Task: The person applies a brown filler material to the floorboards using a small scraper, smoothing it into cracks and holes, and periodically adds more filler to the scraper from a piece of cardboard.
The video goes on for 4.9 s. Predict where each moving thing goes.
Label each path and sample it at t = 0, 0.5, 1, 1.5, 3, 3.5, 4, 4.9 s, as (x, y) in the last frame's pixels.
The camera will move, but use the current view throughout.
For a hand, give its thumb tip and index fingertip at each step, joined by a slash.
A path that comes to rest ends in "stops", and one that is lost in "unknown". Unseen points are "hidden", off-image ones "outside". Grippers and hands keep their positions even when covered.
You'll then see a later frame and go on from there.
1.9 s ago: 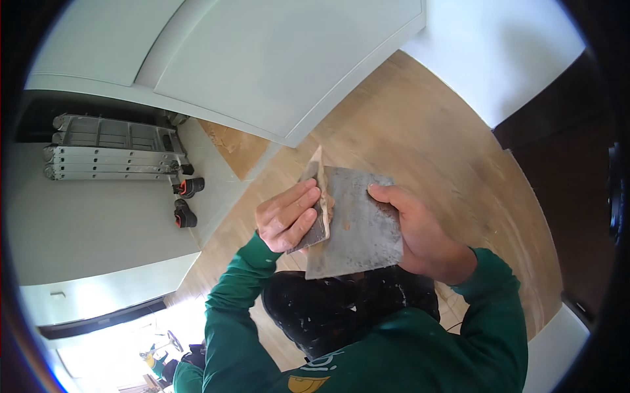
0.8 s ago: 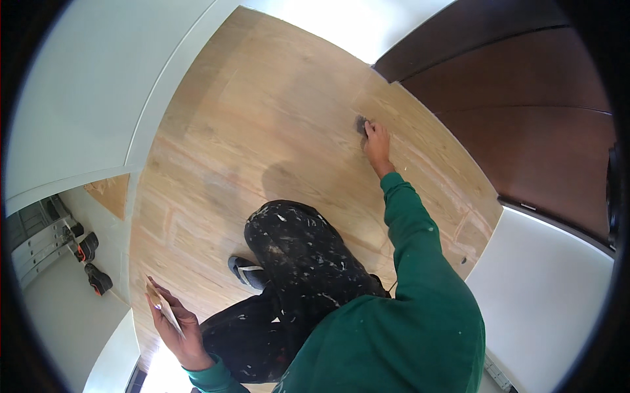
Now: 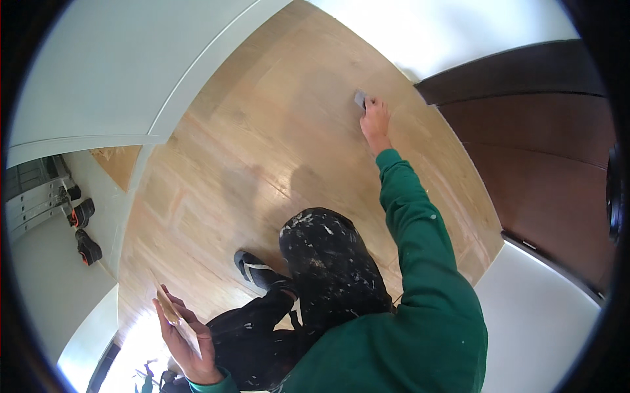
metal scraper plate loaded with brown filler: (177, 318) (178, 329) (177, 332) (186, 338) (184, 317) (214, 253) (224, 260) (171, 354)
grey metal scraper blade: (361, 100) (335, 92) (311, 81) (309, 51) (415, 152) (397, 166) (276, 150) (358, 97)
left hand: (155, 308)/(161, 288) (156, 322)/(160, 301) (154, 329)/(155, 312) (160, 335)/(164, 322) (159, 317)/(168, 290) (170, 225)/(199, 206) (172, 229)/(206, 215) (158, 349)/(159, 335)
right hand: (369, 114)/(367, 102) (344, 103)/(343, 91) (319, 86)/(320, 78) (311, 63)/(311, 58) (421, 156)/(412, 149) (405, 182)/(399, 163) (296, 173)/(271, 165) (364, 102)/(352, 97)

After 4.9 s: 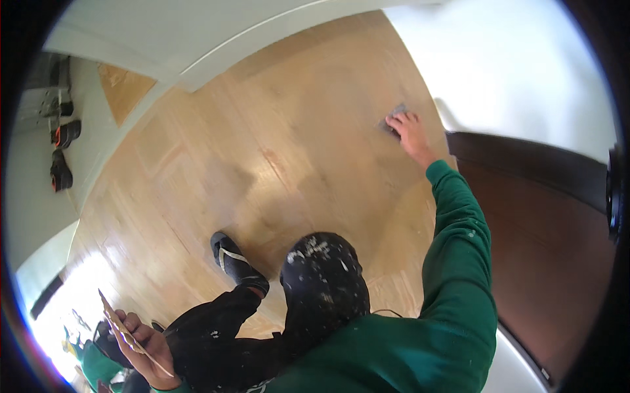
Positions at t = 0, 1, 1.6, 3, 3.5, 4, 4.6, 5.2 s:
metal scraper plate loaded with brown filler: (128, 336) (146, 273) (130, 304) (136, 354) (144, 348) (193, 193) (134, 333) (110, 336)
grey metal scraper blade: (395, 121) (433, 203) (219, 335) (348, 68) (356, 69) (235, 196) (358, 43) (292, 75)
left hand: (113, 325)/(118, 311) (87, 264)/(110, 222) (157, 329)/(117, 306) (126, 351)/(116, 328) (119, 333)/(126, 317) (169, 158)/(213, 151) (107, 324)/(118, 313) (90, 317)/(91, 322)
right hand: (399, 128)/(389, 118) (435, 213)/(432, 204) (236, 324)/(193, 287) (361, 71)/(344, 61) (373, 73)/(355, 61) (259, 212)/(231, 219) (362, 51)/(364, 49) (296, 87)/(298, 83)

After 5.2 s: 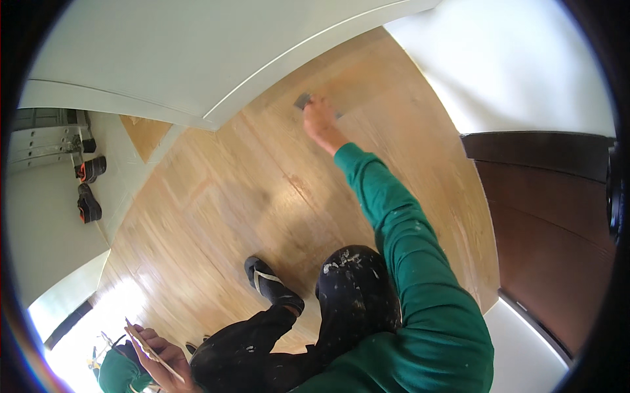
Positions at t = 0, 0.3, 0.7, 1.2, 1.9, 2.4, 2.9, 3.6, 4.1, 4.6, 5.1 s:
metal scraper plate loaded with brown filler: (150, 352) (157, 357) (153, 363) (156, 361) (304, 191) (320, 151) (308, 156) (317, 153) stops
grey metal scraper blade: (304, 102) (301, 117) (361, 63) (312, 99) (340, 202) (387, 169) (378, 134) (361, 62) (315, 92) (319, 99) (350, 92)
left hand: (129, 335)/(131, 339) (134, 338)/(135, 326) (131, 349)/(134, 348) (129, 349)/(131, 329) (294, 161)/(322, 162) (310, 156)/(313, 143) (291, 144)/(301, 146) (295, 136)/(303, 148) (294, 139)/(303, 149) (294, 139)/(302, 147) (296, 138)/(308, 143)
right hand: (310, 113)/(311, 109) (316, 123)/(310, 119) (370, 67)/(367, 63) (323, 107)/(322, 103) (348, 229)/(332, 205) (413, 151)/(393, 147) (385, 114)/(372, 116) (364, 66)/(365, 64) (320, 103)/(322, 97) (324, 108)/(319, 101) (360, 104)/(348, 91)

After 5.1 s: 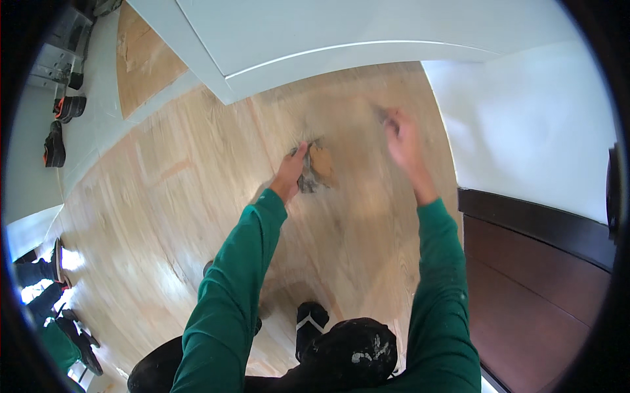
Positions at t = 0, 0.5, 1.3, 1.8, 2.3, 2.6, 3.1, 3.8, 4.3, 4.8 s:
metal scraper plate loaded with brown filler: (317, 166) (342, 187) (327, 171) (285, 127) (290, 129) (291, 129) (292, 128) (325, 174) (327, 166) (301, 146)
grey metal scraper blade: (382, 115) (395, 170) (392, 195) (373, 53) (376, 73) (378, 74) (376, 71) (350, 199) (395, 189) (387, 177)
left hand: (303, 143)/(311, 153) (334, 151)/(353, 160) (323, 164)/(322, 149) (269, 105)/(281, 111) (279, 105)/(288, 112) unknown
right hand: (387, 131)/(380, 113) (398, 185)/(393, 166) (417, 175)/(397, 169) (366, 67)/(374, 55) (350, 56)/(359, 46) (349, 57)/(359, 50) (369, 80)/(373, 75) (357, 204)/(356, 184) (422, 180)/(402, 172) (407, 159)/(389, 156)

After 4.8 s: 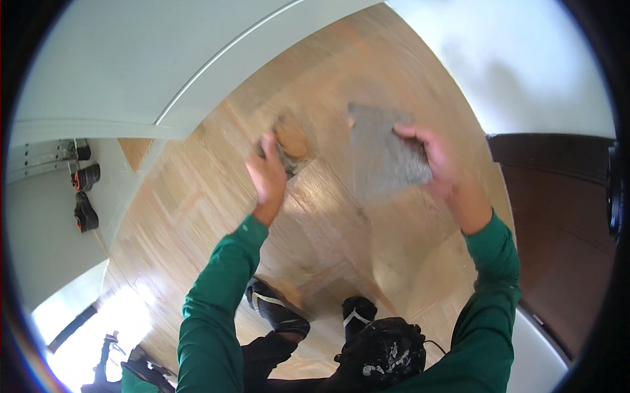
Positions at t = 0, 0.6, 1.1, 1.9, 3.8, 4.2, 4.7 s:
metal scraper plate loaded with brown filler: (290, 144) (292, 116) (292, 115) (293, 117) (288, 122) (345, 222) (385, 193)
grey metal scraper blade: (386, 150) hidden hidden hidden (400, 162) (385, 234) (442, 239)
left hand: (271, 134)/(279, 145) (262, 107)/(272, 128) (261, 108)/(271, 130) (265, 109)/(273, 130) (257, 115)/(274, 116) (333, 189)/(359, 198) (368, 208)/(371, 176)
right hand: (401, 124)/(382, 126) (358, 17)/(354, 10) (351, 22)/(346, 15) (358, 21)/(352, 15) (407, 174)/(396, 150) (379, 262)/(372, 249) (467, 226)/(451, 217)

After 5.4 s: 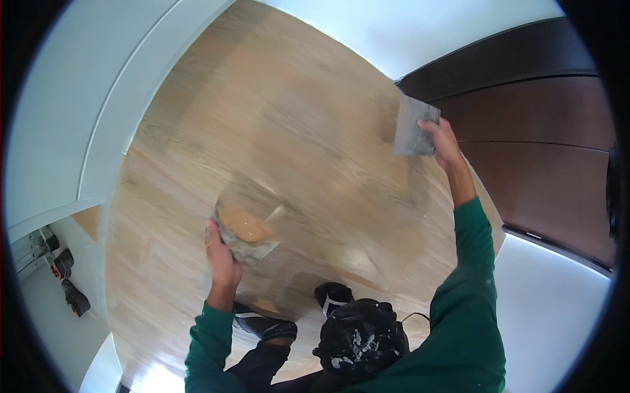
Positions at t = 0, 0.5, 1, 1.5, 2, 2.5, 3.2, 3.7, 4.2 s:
metal scraper plate loaded with brown filler: (248, 220) (254, 233) (253, 232) (252, 227) (274, 216) (243, 195) (248, 216) (248, 233) (249, 233)
grey metal scraper blade: (415, 127) (401, 91) (380, 108) (385, 106) (310, 240) (342, 188) (375, 151) (400, 92) (394, 90)
left hand: (210, 222)/(225, 213) (215, 235)/(233, 223) (215, 233)/(233, 222) (214, 230)/(235, 218) (244, 186)/(280, 182) (215, 213)/(225, 187) (225, 217)/(230, 209) (210, 236)/(227, 225) (212, 237)/(230, 227)
right hand: (419, 123)/(413, 117) (407, 98)/(403, 90) (390, 118)/(384, 107) (391, 117)/(386, 106) (328, 254)/(306, 247) (361, 171)/(338, 163) (392, 133)/(379, 130) (407, 96)/(402, 90) (398, 93)/(395, 87)

